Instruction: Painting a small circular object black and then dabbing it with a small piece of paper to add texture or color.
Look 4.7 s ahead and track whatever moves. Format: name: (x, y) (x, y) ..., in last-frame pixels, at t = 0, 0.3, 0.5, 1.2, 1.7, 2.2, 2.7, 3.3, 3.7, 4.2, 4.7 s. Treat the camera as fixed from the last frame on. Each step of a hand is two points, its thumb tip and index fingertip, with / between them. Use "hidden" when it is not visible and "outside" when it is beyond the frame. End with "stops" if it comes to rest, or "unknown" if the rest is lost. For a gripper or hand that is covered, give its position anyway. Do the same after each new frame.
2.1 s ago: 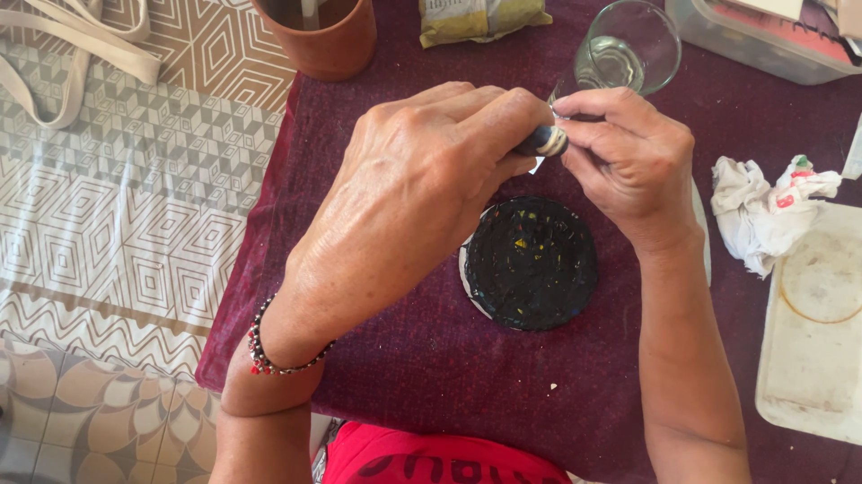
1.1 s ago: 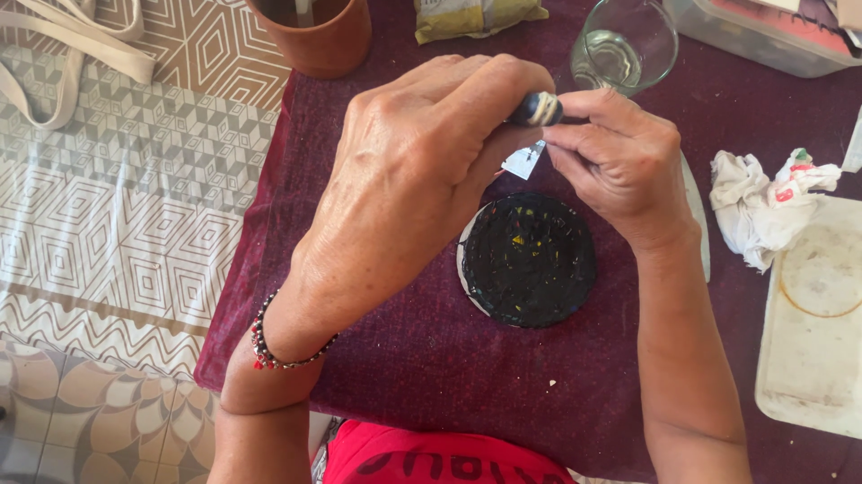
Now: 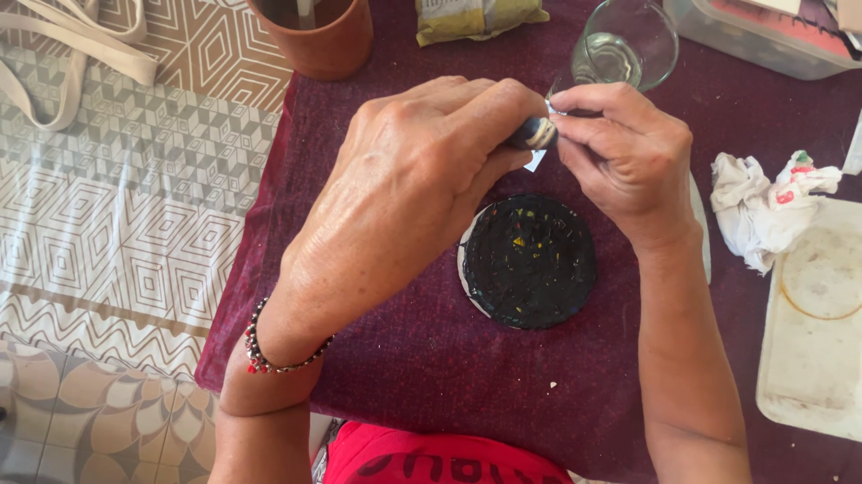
small paint-smeared white card: (536, 156) (543, 125) (551, 119) (592, 169) (540, 199) (551, 225) (554, 220) (506, 291) (528, 218) (516, 245) (520, 259)
dark-handled spoon: (533, 133) (526, 116) (493, 72) (450, 78) (450, 89) stops
red cup of black paint: (498, 158) (498, 158) (498, 158) (498, 158) (489, 141) (463, 101) stops
left hand: (527, 154)/(520, 138) (509, 149)/(493, 134) (503, 110)/(469, 80) (468, 85)/(421, 18) (475, 199)/(418, 75) (465, 156)/(379, 53) (465, 163)/(388, 58) (465, 162)/(391, 62) stops
right hand: (554, 121)/(550, 120) (566, 113)/(560, 110) (586, 106)/(584, 111) (626, 162)/(615, 155) (566, 192)/(558, 196) (582, 239)/(562, 235) (581, 222)/(576, 222) (532, 304)/(518, 302) (553, 221)/(541, 227) (543, 250)/(535, 252) (548, 267)/(535, 271)

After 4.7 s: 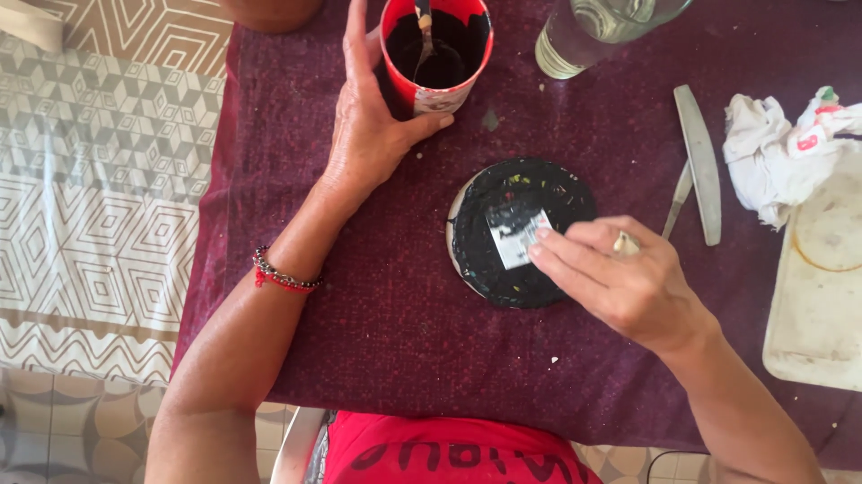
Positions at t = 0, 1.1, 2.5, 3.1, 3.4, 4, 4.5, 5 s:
small paint-smeared white card: (517, 234) (570, 293) (578, 222) (577, 304) (544, 226) (545, 263) (495, 247) (529, 259)
red cup of black paint: (435, 51) (440, 58) (433, 65) (433, 64) (435, 60) (432, 67) stops
left hand: (447, 126)/outside (450, 121)/(364, 1) (445, 121)/(364, 9) (445, 121)/(362, 8) (447, 122)/(363, 3) (447, 118)/(364, 19) (450, 122)/(386, 36) (447, 122)/(389, 42)
right hand: (550, 241)/(536, 248) (591, 317)/(593, 312) (603, 220)/(592, 220) (591, 310)/(588, 305) (554, 224)/(562, 220) (557, 268)/(563, 264) (500, 254)/(501, 245) (542, 267)/(547, 266)

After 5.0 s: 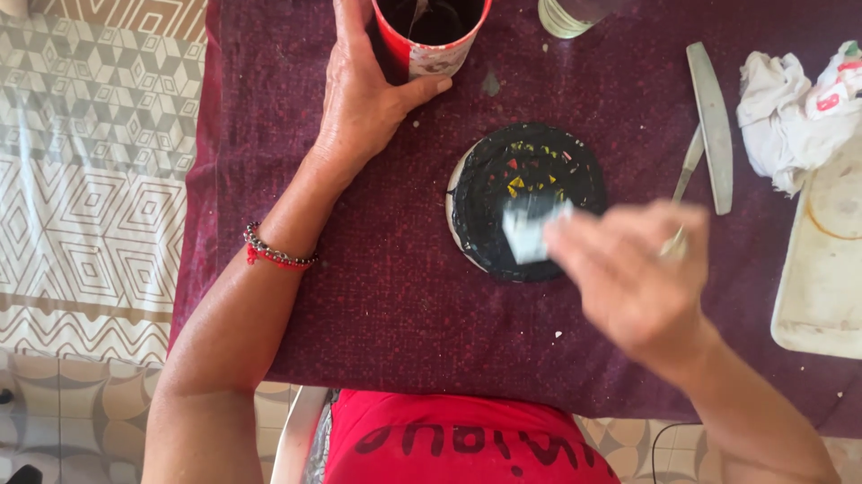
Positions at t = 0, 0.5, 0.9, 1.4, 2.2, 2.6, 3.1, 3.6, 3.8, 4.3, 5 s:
small paint-smeared white card: (533, 229) (494, 216) (522, 272) (485, 184) (502, 176) (533, 249) (515, 193) (552, 277) (576, 252) (524, 285) (515, 268)
right hand: (548, 236)/(553, 234) (511, 228)/(506, 218) (550, 297)/(537, 279) (511, 190)/(496, 190) (514, 182)/(507, 176) (562, 259)/(549, 254) (523, 210)/(525, 200) (585, 288)/(566, 279) (600, 263)/(595, 256) (540, 296)/(535, 290) (538, 284)/(525, 276)

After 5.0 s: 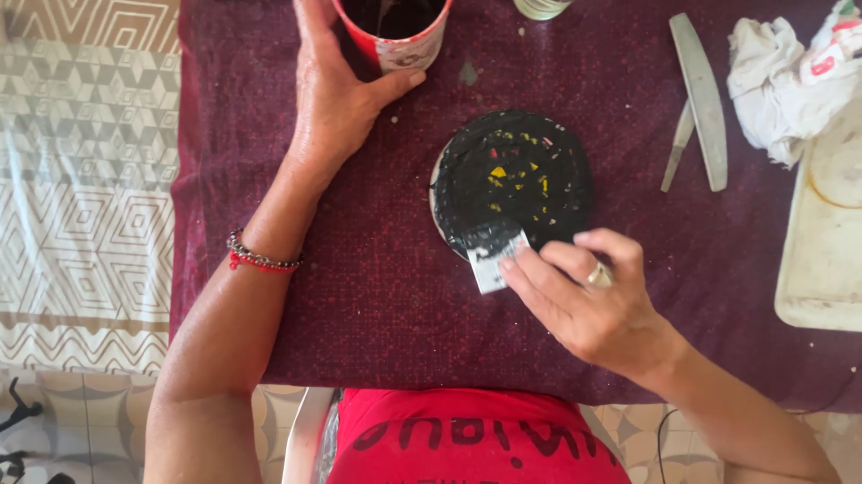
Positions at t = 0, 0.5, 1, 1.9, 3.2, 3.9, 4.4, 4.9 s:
small paint-smeared white card: (496, 258) (594, 152) (587, 204) (570, 217) (554, 258) (528, 253) (535, 180) (541, 240)
red cup of black paint: (395, 26) (387, 5) outside (383, 6) (387, 2) (387, 5) (395, 8) (411, 16)
left hand: (422, 79)/outside (420, 78)/outside (420, 77)/outside (421, 76)/outside (425, 78)/outside (420, 78)/outside (424, 83)/outside (430, 97)/outside
right hand: (520, 273)/(507, 265) (624, 150)/(614, 152) (590, 211)/(598, 207) (569, 222)/(579, 216) (563, 262)/(576, 262) (539, 270)/(536, 262) (571, 184)/(555, 182) (568, 250)/(561, 242)

